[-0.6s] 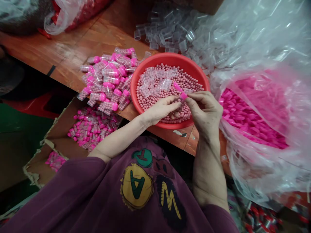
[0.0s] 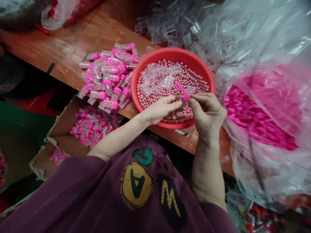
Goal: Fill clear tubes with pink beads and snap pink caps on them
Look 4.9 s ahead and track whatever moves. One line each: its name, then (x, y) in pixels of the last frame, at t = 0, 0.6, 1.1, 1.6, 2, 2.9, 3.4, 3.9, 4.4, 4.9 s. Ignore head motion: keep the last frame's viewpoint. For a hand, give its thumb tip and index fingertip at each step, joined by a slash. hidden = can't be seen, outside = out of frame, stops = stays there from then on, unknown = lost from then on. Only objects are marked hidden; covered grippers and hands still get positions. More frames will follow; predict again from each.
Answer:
clear plastic tube: (181, 104) (178, 104) (181, 115) (176, 104) (174, 107) hidden hidden hidden hidden hidden
pink cap with strap: (186, 96) (182, 97) (188, 113) (181, 97) (174, 99) hidden hidden hidden hidden hidden
clear plastic tube: (191, 90) (191, 90) (191, 90) (191, 90) (191, 90) (189, 94) (182, 104) (187, 96) (181, 102) (186, 106)
left hand: (189, 101)/(185, 102) (188, 101)/(184, 103) (196, 117)/(186, 117) (186, 95)/(179, 102) (180, 101)/(178, 96) (183, 99)/(186, 90) (177, 103)/(177, 108) (186, 104)/(190, 98) (187, 114)/(185, 102) (184, 111)/(193, 103)
right hand: (189, 97)/(189, 98) (184, 100)/(181, 101) (195, 89)/(178, 93) (168, 108)/(181, 91) (163, 115)/(172, 97) (194, 88)/(192, 95) (221, 118)/(215, 117) (225, 117)/(227, 116) (224, 113)/(228, 116) unknown

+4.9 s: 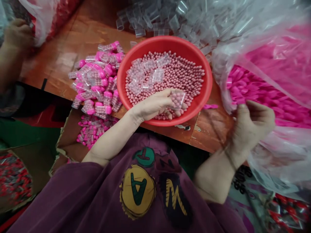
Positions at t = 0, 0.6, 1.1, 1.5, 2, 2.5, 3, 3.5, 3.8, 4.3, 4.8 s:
clear plastic tube: (178, 99) (178, 102) (175, 100) (178, 108) (173, 101) (175, 98) (176, 103) (165, 99) (91, 109) (75, 103) (75, 103)
pink cap with strap: (211, 106) (182, 94) (180, 93) (185, 107) (179, 96) (182, 93) (181, 95) (164, 94) (93, 103) (76, 98) (76, 98)
clear plastic tube: hidden hidden hidden hidden (157, 75) (157, 75) (157, 75) (157, 75) (158, 76) (162, 91) (180, 93)
left hand: (175, 105)/(185, 94) (185, 98)/(183, 102) (185, 95)/(180, 100) (195, 106)/(182, 108) (186, 90)/(180, 97) (184, 103)/(181, 91) (182, 100)/(181, 103) (171, 92)/(169, 96) (95, 103)/(93, 97) (161, 96)/(165, 83) (171, 97)/(175, 99)

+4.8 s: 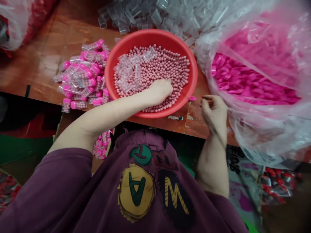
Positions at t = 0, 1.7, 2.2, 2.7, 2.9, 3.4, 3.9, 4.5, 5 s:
clear plastic tube: (170, 85) hidden hidden (152, 84) (151, 85) (148, 87) (149, 88) (152, 91) (155, 89)
pink cap with strap: (193, 98) hidden hidden (155, 78) (154, 78) (152, 81) (153, 81) (154, 81) (158, 80)
left hand: (162, 90)/(167, 92) (143, 79)/(143, 87) unknown

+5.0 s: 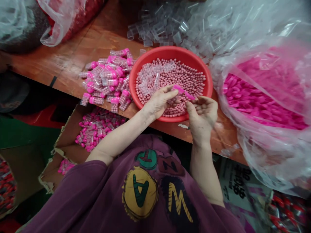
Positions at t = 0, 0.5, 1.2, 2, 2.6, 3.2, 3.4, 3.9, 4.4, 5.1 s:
clear plastic tube: (174, 96) (180, 103) (179, 104) (179, 103) (179, 104) (178, 105) (178, 106) (178, 102) (178, 106) (178, 105)
pink cap with strap: (178, 89) (183, 95) (185, 97) (182, 95) (183, 95) (181, 96) (181, 97) (181, 95) (180, 99) (180, 97)
left hand: (182, 90)/(178, 89) (188, 98)/(184, 94) (189, 97)/(185, 97) (184, 95)/(185, 92) (184, 95)/(185, 93) (182, 96)/(184, 95) (183, 96)/(184, 94) (183, 97)/(183, 92) (183, 99)/(183, 96) (185, 93)/(180, 94)
right hand: (187, 101)/(199, 95) (170, 108)/(184, 92) (169, 106)/(186, 90) (170, 105)/(184, 89) (170, 104)/(184, 89) (169, 104)/(181, 90) (169, 105)/(181, 92) (173, 105)/(183, 89) (172, 105)/(177, 96) (170, 105)/(180, 94)

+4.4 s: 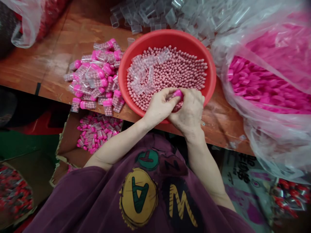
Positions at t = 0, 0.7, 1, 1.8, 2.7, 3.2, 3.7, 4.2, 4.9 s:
clear plastic tube: hidden hidden hidden (155, 86) (168, 83) (187, 85) (180, 90) (186, 101) (176, 99)
left hand: (181, 95)/(181, 91) (182, 87)/(178, 89) (181, 92)/(178, 88) unknown
right hand: (169, 102)/(175, 91) (167, 103)/(177, 89) (164, 105)/(175, 92) (153, 93)/(152, 84) (213, 111)/(221, 101) (244, 85)/(245, 81) (238, 101)/(242, 93) (218, 105)/(218, 100) (176, 105)/(179, 98)

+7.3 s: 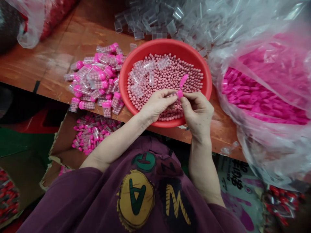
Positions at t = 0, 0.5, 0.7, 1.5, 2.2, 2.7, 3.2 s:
clear plastic tube: (175, 101) (174, 102) (178, 110) (175, 98) (175, 102) (175, 104) hidden
pink cap with strap: (180, 95) (181, 95) (190, 109) (184, 94) (178, 93) (170, 93) hidden
left hand: (187, 93)/(181, 96) (186, 96)/(181, 93) (195, 111)/(186, 105) (186, 103)/(181, 93) (180, 93)/(183, 98) (178, 92)/(181, 94) (88, 115)/(85, 109)
right hand: (181, 96)/(179, 95) (183, 97)/(178, 94) (193, 88)/(185, 83) (170, 104)/(183, 86) (166, 108)/(177, 84) (162, 109)/(169, 88) (154, 82)/(150, 76)

